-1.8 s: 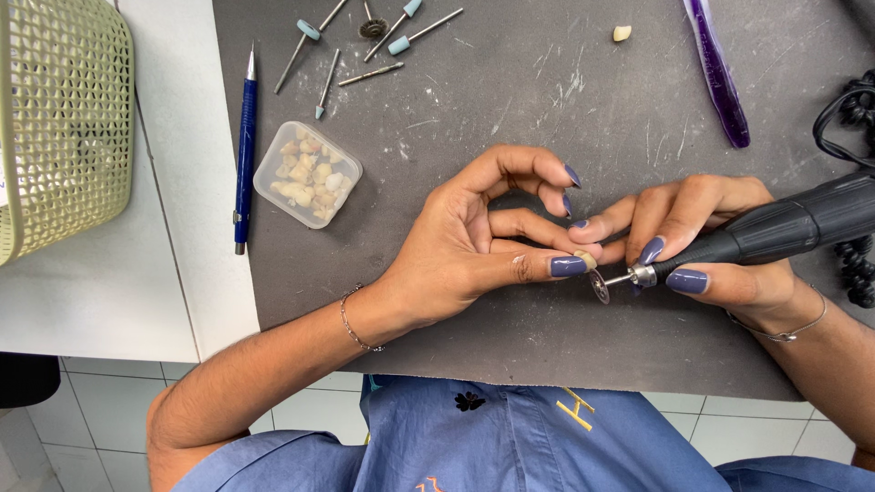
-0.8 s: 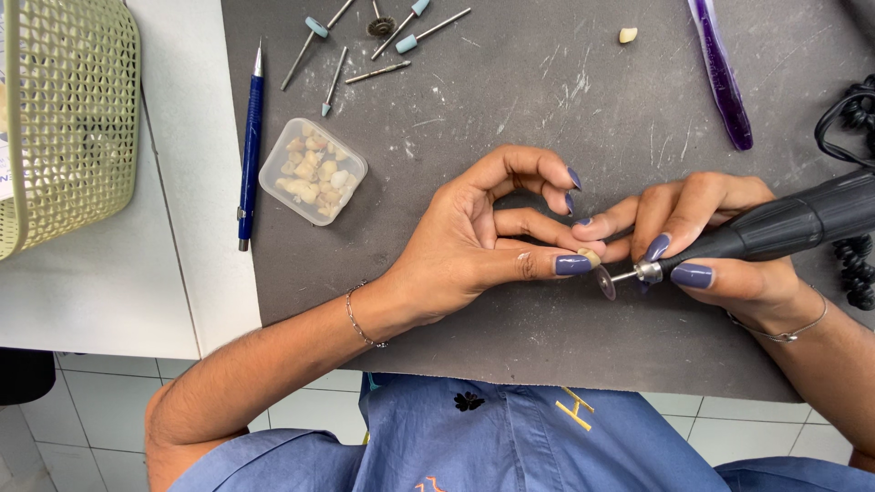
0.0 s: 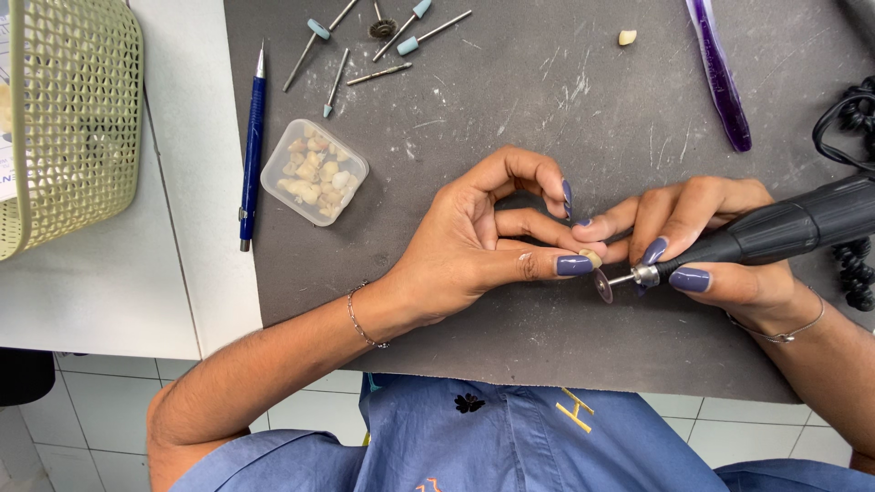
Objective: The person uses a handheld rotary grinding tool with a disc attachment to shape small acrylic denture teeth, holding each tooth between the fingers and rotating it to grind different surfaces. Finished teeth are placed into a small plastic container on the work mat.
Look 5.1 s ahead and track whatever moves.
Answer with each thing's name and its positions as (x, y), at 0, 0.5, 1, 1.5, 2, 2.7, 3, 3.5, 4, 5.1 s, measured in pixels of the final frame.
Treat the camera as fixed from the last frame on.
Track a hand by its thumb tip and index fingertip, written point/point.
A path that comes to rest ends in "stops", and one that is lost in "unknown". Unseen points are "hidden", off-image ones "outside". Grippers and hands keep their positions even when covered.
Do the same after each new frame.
right hand: (677, 266)/(667, 260) (685, 263)/(681, 257) (684, 261)/(677, 257) (678, 268)/(666, 254) (680, 260)/(672, 252) (675, 263)/(669, 256) (676, 264)/(666, 251) (679, 254)/(675, 249) (688, 252)/(682, 249) (689, 252)/(685, 246)

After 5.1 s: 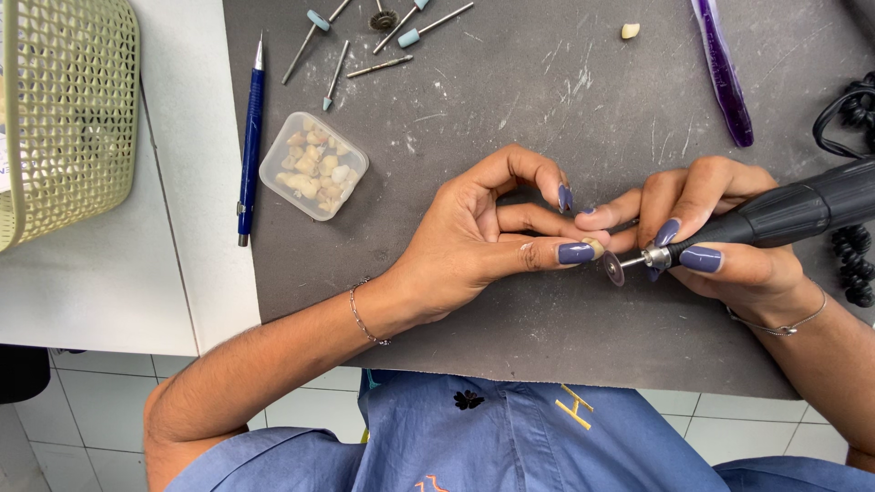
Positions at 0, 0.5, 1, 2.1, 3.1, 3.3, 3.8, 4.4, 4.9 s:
black rotary grinding tool: (785, 213) (781, 220) (784, 221) (784, 219) (786, 215) (786, 216) (786, 218) (792, 211) (788, 169)
small acrylic denture tooth: (595, 249) (594, 250) (595, 249) (595, 249) (592, 246) (591, 247) (594, 251) (589, 245) (548, 187)
left hand: (562, 249)/(553, 198) (564, 251)/(549, 198) (566, 249)/(553, 196) (563, 250)/(549, 199) (560, 245)/(548, 195) (560, 247)/(546, 199) (562, 250)/(548, 202) (558, 242)/(544, 195) (525, 178)/(524, 150)
right hand: (689, 249)/(685, 243) (686, 255)/(678, 247) (686, 255)/(678, 251) (684, 254)/(680, 248) (690, 249)/(684, 242) (692, 246)/(684, 242) (694, 251)/(683, 246) (707, 244)/(690, 237) (672, 219)/(688, 187)

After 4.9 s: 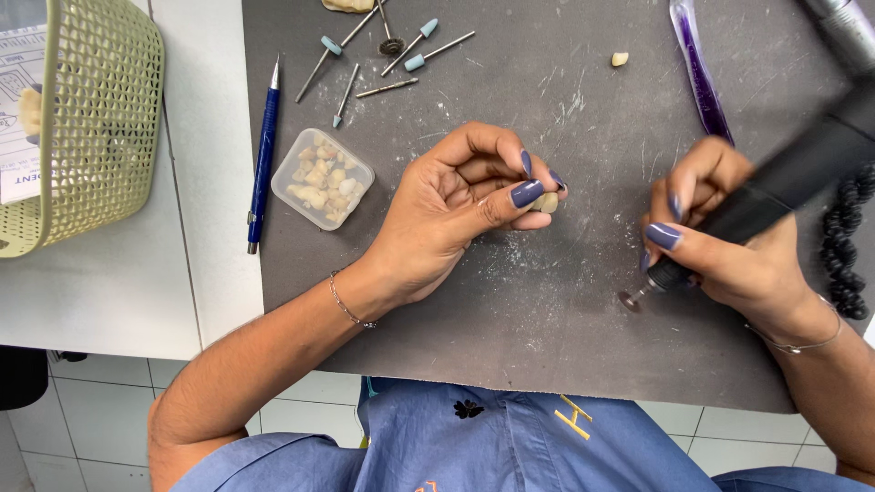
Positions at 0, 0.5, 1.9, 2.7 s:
black rotary grinding tool: (774, 189) (659, 156) (681, 154) (681, 154)
small acrylic denture tooth: (545, 202) (553, 200) (588, 258) (583, 264)
left hand: (523, 193)/(523, 167) (526, 193)/(525, 155) (556, 253)/(556, 201) (551, 243)/(557, 208)
right hand: (665, 235)/(681, 204) (620, 219)/(740, 72) (590, 268)/(608, 241) (592, 269)/(596, 243)

